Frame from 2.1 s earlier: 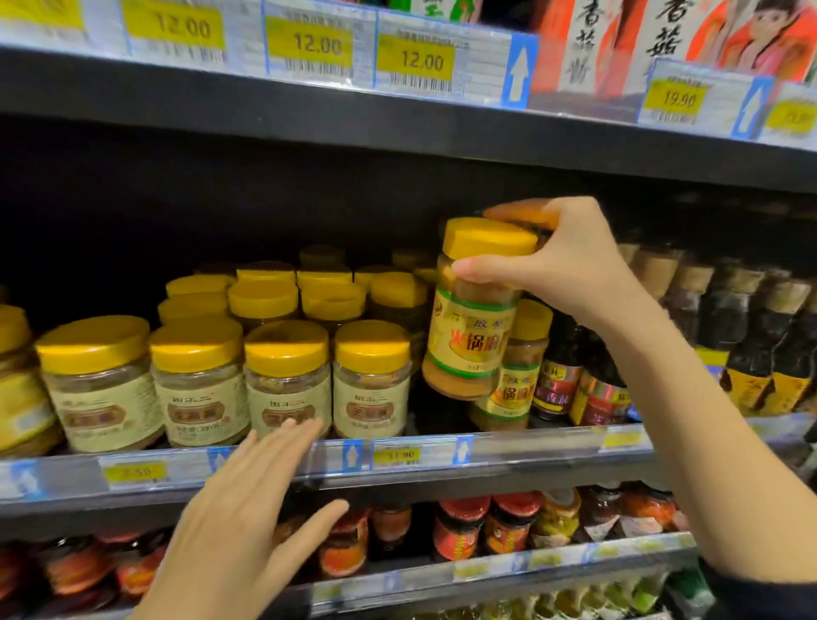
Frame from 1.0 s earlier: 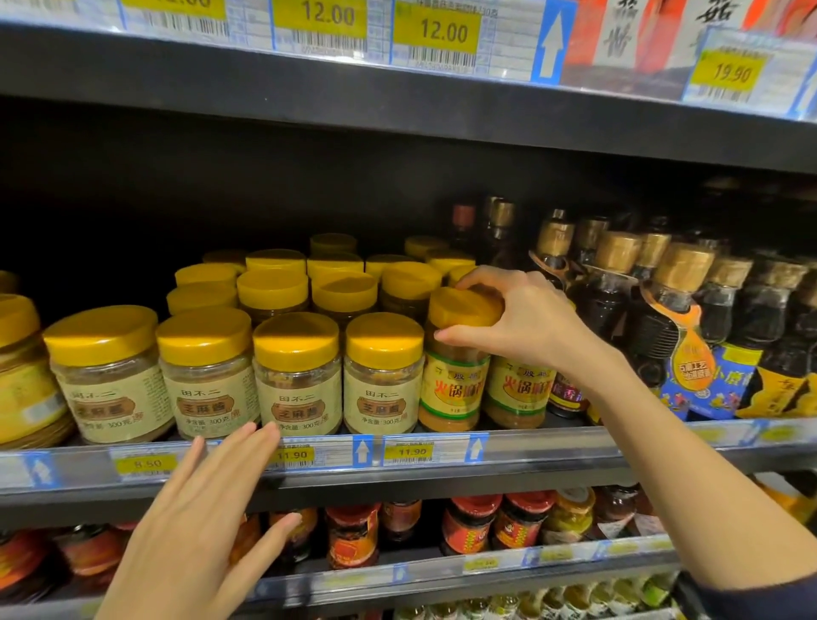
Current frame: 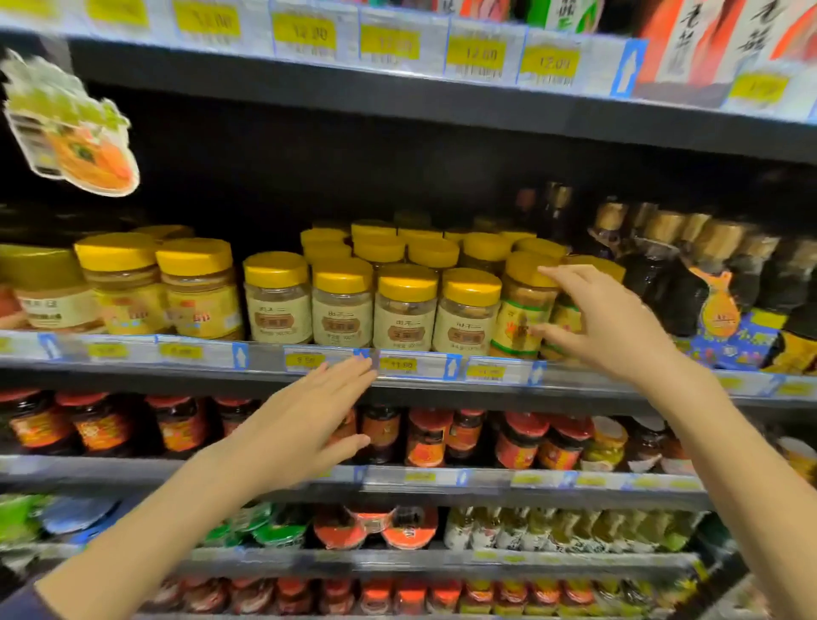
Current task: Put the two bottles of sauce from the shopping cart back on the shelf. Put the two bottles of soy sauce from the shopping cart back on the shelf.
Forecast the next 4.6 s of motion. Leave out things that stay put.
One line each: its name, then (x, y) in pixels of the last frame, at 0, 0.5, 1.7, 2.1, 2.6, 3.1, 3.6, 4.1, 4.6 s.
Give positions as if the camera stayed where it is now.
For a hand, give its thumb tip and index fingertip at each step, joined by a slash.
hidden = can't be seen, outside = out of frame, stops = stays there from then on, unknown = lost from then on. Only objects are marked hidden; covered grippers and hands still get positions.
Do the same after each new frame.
left hand: (373, 437)/(378, 367) outside unknown
right hand: (530, 328)/(535, 267) (214, 546)/(223, 459) outside outside outside outside outside outside outside

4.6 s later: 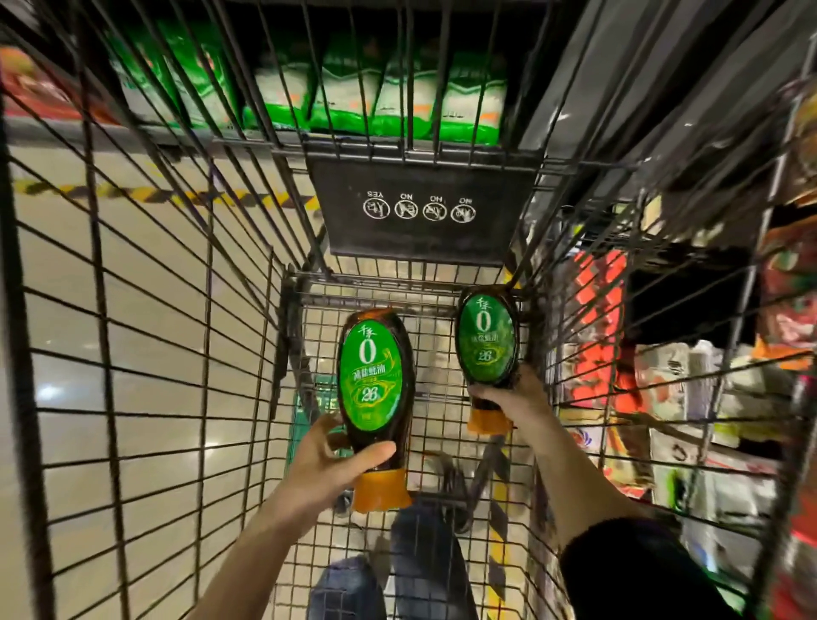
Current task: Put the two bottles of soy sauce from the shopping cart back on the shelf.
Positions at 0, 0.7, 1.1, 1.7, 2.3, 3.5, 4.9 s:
dark squeeze bottle with green label and orange cap: (375, 401) (335, 405) hidden hidden hidden hidden hidden
dark squeeze bottle with green label and orange cap: (488, 354) (496, 381) hidden hidden hidden hidden hidden
left hand: (394, 450)/(370, 415) (365, 506)/(299, 403) unknown
right hand: (456, 389)/(491, 369) (462, 436)/(485, 392) unknown

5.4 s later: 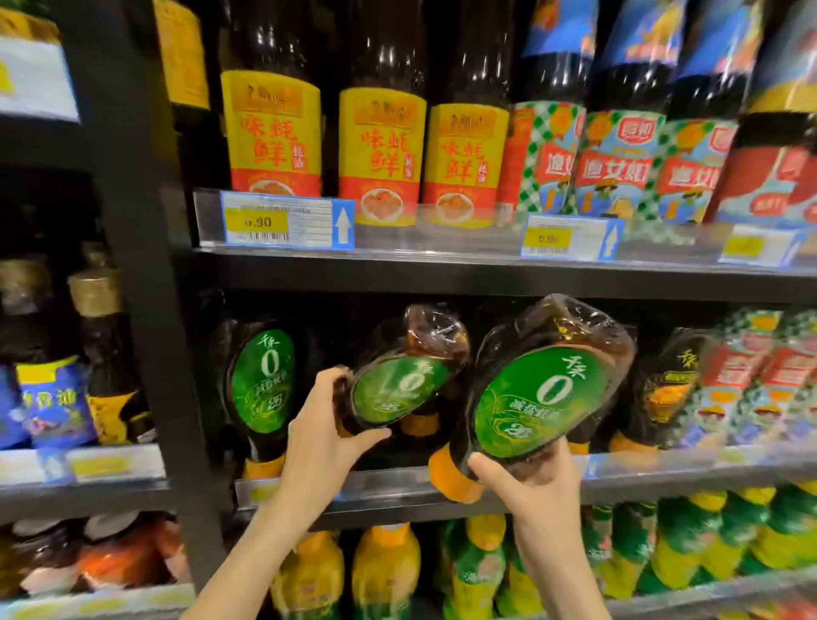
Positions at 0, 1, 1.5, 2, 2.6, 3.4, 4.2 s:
dark squeeze bottle with green label and orange cap: (398, 381) (357, 397) (355, 397) (360, 397) (361, 397) (362, 428) (362, 428)
dark squeeze bottle with green label and orange cap: (539, 396) (486, 368) (445, 386) (441, 393) stops
left hand: (392, 436)/(355, 376) (371, 446)/(305, 401) (375, 448)/(309, 401) (379, 451)/(307, 410) (375, 451)/(305, 405) (378, 511)/(335, 436) (389, 501)/(364, 435)
right hand: (469, 469)/(501, 405) (440, 426)/(455, 378) (424, 442)/(432, 396) (424, 445)/(429, 403) (423, 444)/(428, 406) (415, 511)/(459, 424) (410, 502)/(429, 434)

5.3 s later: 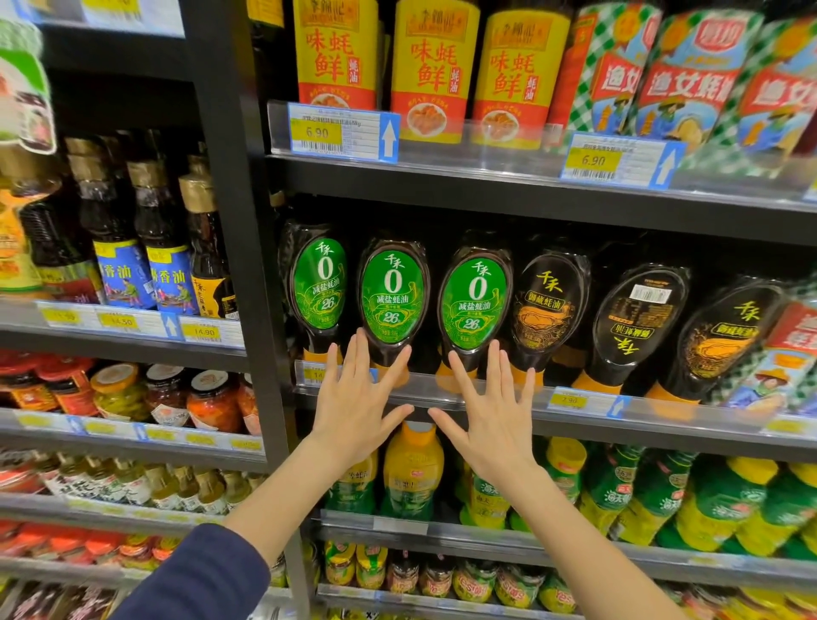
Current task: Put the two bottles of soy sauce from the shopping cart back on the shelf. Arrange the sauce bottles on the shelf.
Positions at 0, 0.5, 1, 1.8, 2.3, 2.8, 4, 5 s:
left hand: (412, 397)/(401, 341) (410, 399)/(393, 345) (362, 458)/(354, 371) outside outside outside outside outside
right hand: (434, 400)/(456, 349) (439, 401)/(461, 352) (395, 443)/(445, 406) outside/(9, 427) outside outside/(13, 290) outside outside

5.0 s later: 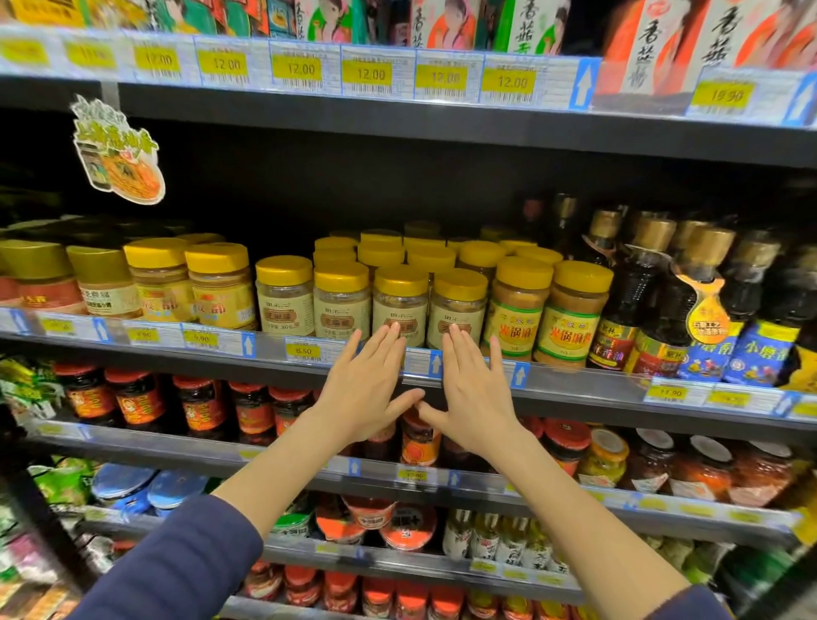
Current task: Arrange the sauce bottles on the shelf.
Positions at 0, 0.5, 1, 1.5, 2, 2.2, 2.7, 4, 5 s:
left hand: (424, 388)/(406, 325) (412, 379)/(390, 329) (301, 373)/(272, 332) (275, 373)/(269, 325) (267, 362)/(282, 306) (268, 366)/(274, 316) (153, 363)/(153, 318) (107, 341)/(104, 307) (45, 354)/(56, 309)
right hand: (413, 400)/(446, 331) (393, 412)/(424, 345) (305, 420)/(332, 343) (297, 394)/(336, 332) (297, 388)/(340, 328) (272, 376)/(325, 330) (174, 395)/(221, 330) (102, 389)/(141, 319) (69, 375)/(115, 313)

